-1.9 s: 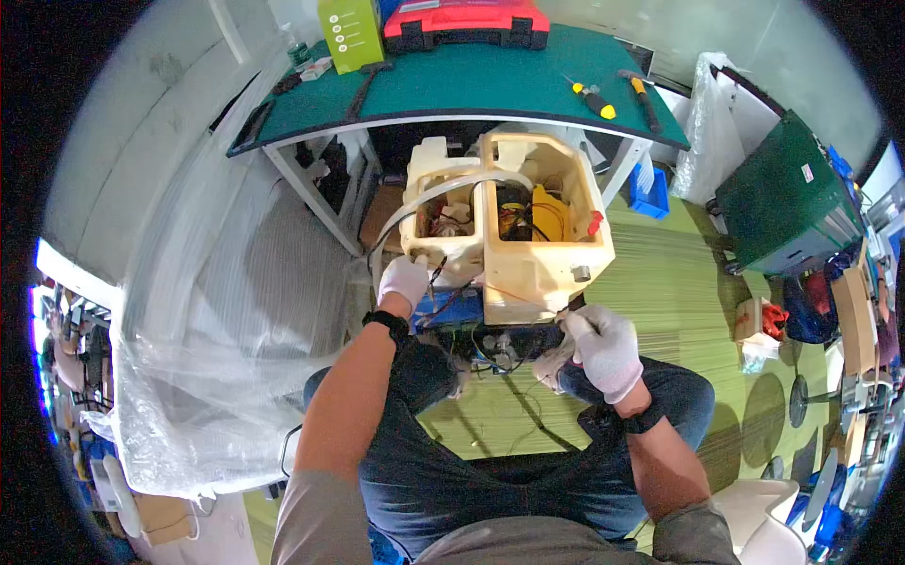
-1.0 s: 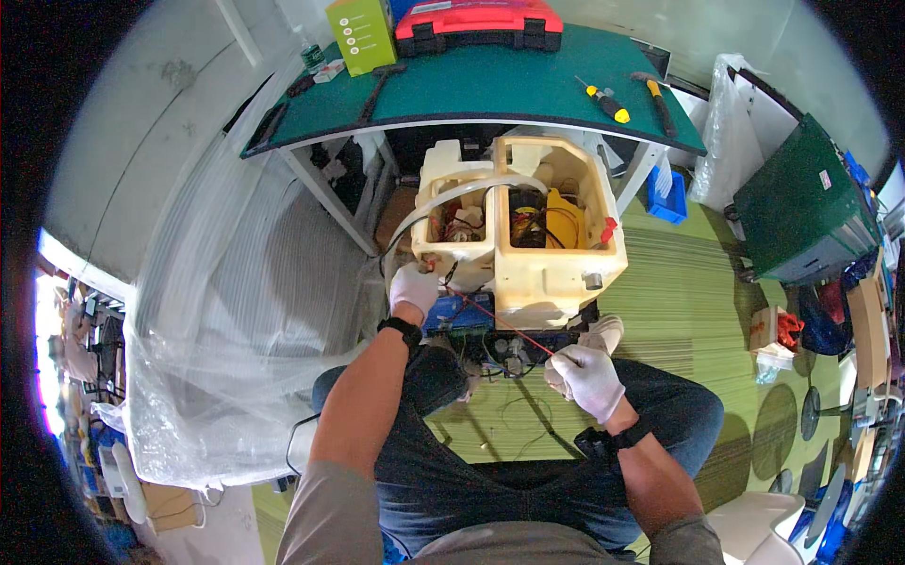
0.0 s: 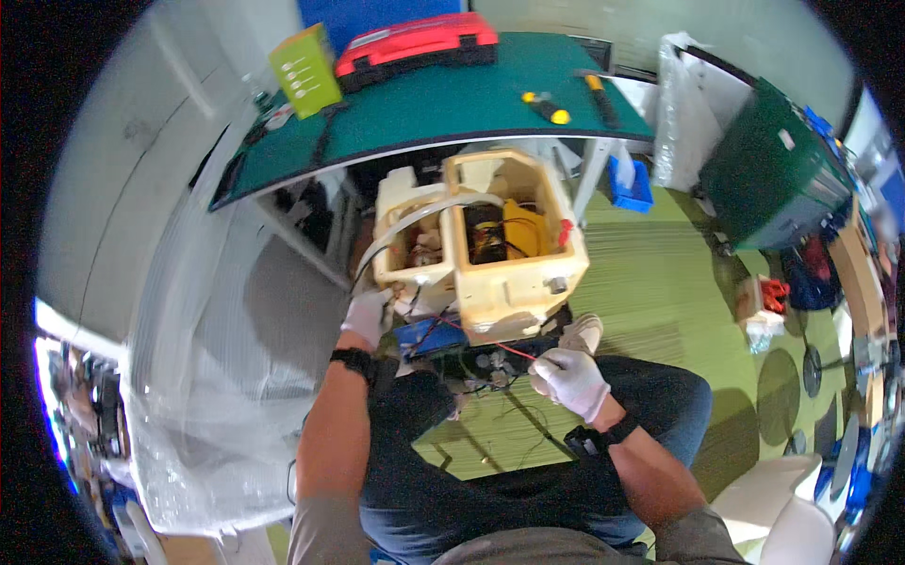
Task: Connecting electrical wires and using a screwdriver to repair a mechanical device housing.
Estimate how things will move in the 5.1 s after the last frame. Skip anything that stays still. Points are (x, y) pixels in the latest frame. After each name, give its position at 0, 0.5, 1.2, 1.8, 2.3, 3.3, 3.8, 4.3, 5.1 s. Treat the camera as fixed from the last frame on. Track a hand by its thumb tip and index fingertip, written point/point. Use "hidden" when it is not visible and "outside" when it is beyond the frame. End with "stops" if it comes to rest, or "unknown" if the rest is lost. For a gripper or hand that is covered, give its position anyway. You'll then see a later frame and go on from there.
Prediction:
red electrical wire: (478, 338) (506, 339) hidden hidden (494, 324) (477, 318) (482, 332) (478, 344) (456, 351)
left hand: (389, 288)/(391, 293) (395, 289)/(394, 296) (373, 283)/(379, 295) (394, 294)/(396, 298) (384, 294)/(396, 296) (391, 295)/(400, 301) (447, 338)/(451, 339) (471, 340)/(480, 339) (468, 352)/(487, 352)
right hand: (538, 367)/(536, 374) (542, 351)/(541, 357) (540, 345)/(537, 347) (539, 348)/(532, 345) (559, 347)/(552, 357) (559, 342)/(555, 352) (548, 358)/(543, 365) (540, 377)/(536, 383) (530, 425)/(537, 426)

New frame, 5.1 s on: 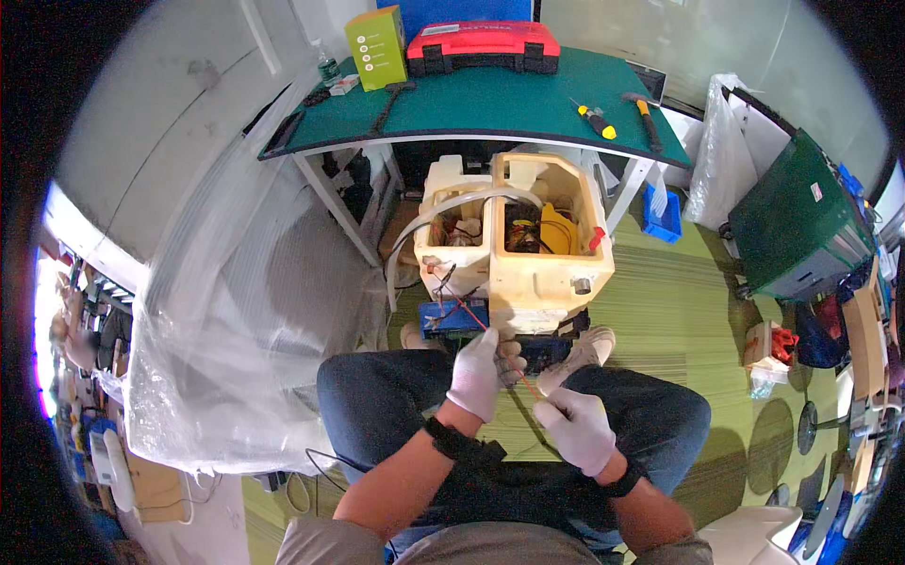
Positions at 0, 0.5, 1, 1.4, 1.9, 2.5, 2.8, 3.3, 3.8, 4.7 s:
red electrical wire: (482, 326) (502, 404) (479, 445) (481, 451) (516, 445) (504, 447) (497, 469) (477, 485) (475, 483) (523, 552)
left hand: (492, 332)/(509, 335) (519, 390)/(536, 395) (490, 405)/(507, 410) (496, 410)/(512, 415) (514, 418)/(524, 415) (505, 407)/(521, 407) (503, 411)/(520, 414) (491, 428)/(507, 432) (491, 427)/(507, 435) (461, 444)/(474, 459)
right hand: (540, 407)/(545, 411) (546, 449)/(537, 434) (517, 467)/(508, 458) (524, 477)/(519, 467) (553, 471)/(547, 459) (547, 481)/(541, 473) (543, 502)/(536, 492) (535, 513)/(526, 503) (535, 513)/(524, 505) (604, 520)/(601, 510)

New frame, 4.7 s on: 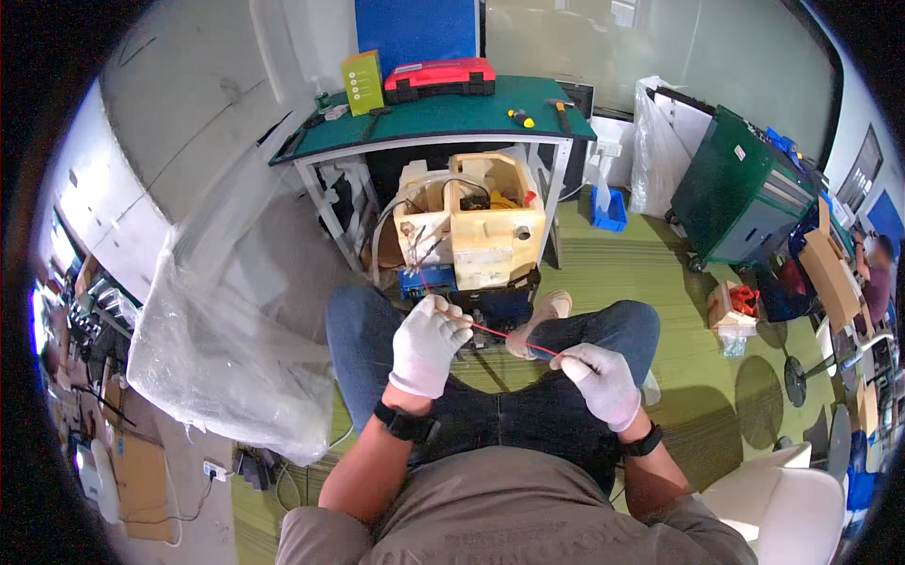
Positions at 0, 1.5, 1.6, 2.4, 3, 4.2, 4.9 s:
red electrical wire: (481, 329) (431, 391) (434, 388) (483, 326) (483, 326) (483, 326) hidden
thin black wire: hidden hidden hidden (519, 361) (577, 312) (505, 350) (486, 319)
left hand: (431, 300)/(442, 311) (382, 322)/(400, 322) (389, 325)/(407, 324) (510, 372)/(516, 344) (349, 280)/(370, 286) (501, 369)/(503, 364) (445, 320)/(456, 322)
right hand: (564, 365)/(561, 363) (655, 319)/(650, 319) (654, 318)/(650, 319) (521, 367)/(521, 357) (594, 321)/(596, 325) (508, 346)/(508, 344) (518, 318)/(516, 333)

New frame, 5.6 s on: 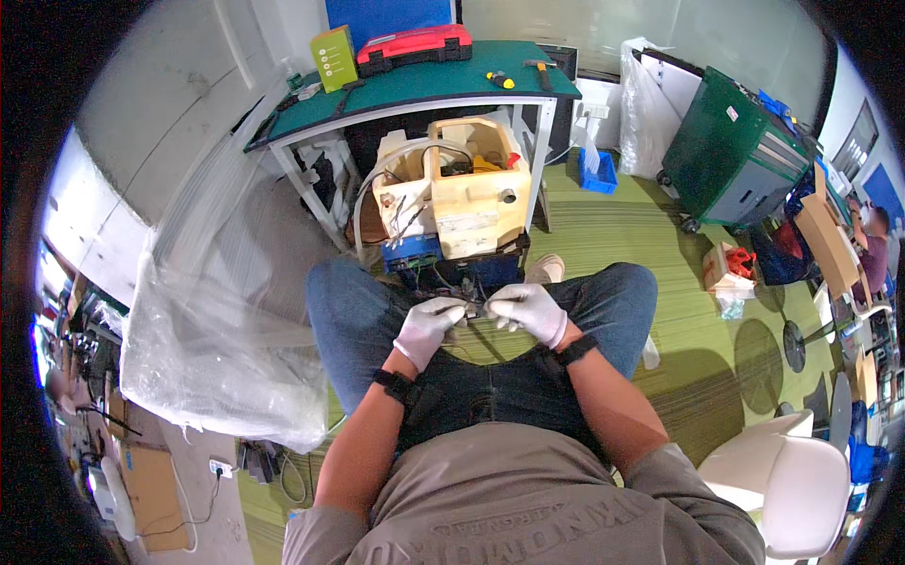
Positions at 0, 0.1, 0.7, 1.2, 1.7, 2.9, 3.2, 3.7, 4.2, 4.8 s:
right hand: (493, 305)/(490, 307) (488, 311)/(485, 312) (477, 327)/(481, 332) (493, 297)/(492, 309) (499, 292)/(499, 302) (491, 305)/(492, 305) (482, 307)/(475, 307) (481, 311)/(472, 300) (479, 309)/(471, 306) (488, 307)/(480, 302)

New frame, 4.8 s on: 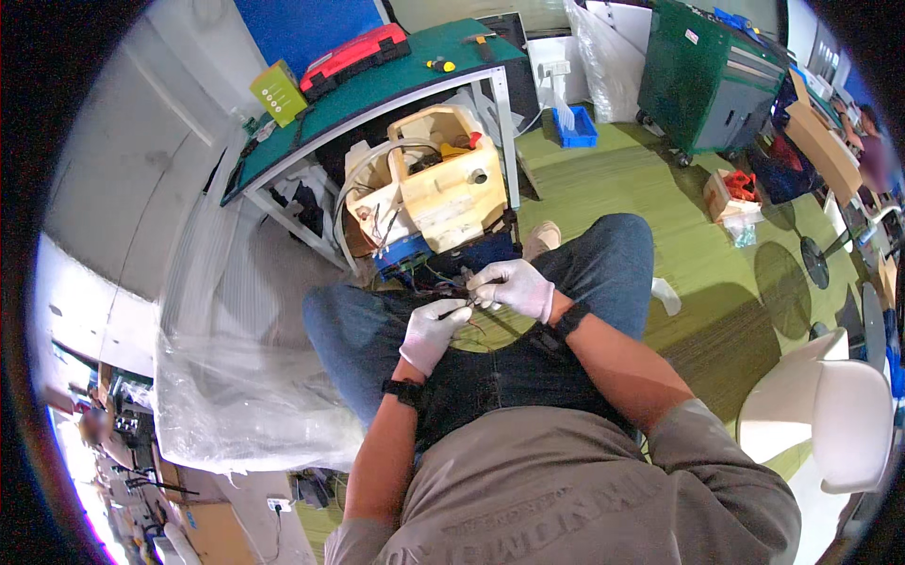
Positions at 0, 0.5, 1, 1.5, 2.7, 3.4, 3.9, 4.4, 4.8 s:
left hand: (467, 314)/(467, 310) (462, 305)/(466, 303) (451, 297)/(458, 297) (480, 323)/(478, 319) (453, 296)/(461, 297) (458, 297)/(461, 292) (452, 295)/(457, 288) (454, 297)/(458, 290) (462, 301)/(465, 297)
right hand: (481, 293)/(472, 290) (479, 293)/(472, 286) (484, 302)/(483, 299) (480, 299)/(487, 291) (475, 308)/(478, 310) (474, 324)/(475, 318) (475, 322)/(476, 316) (478, 312)/(483, 312) (485, 292)/(488, 298)

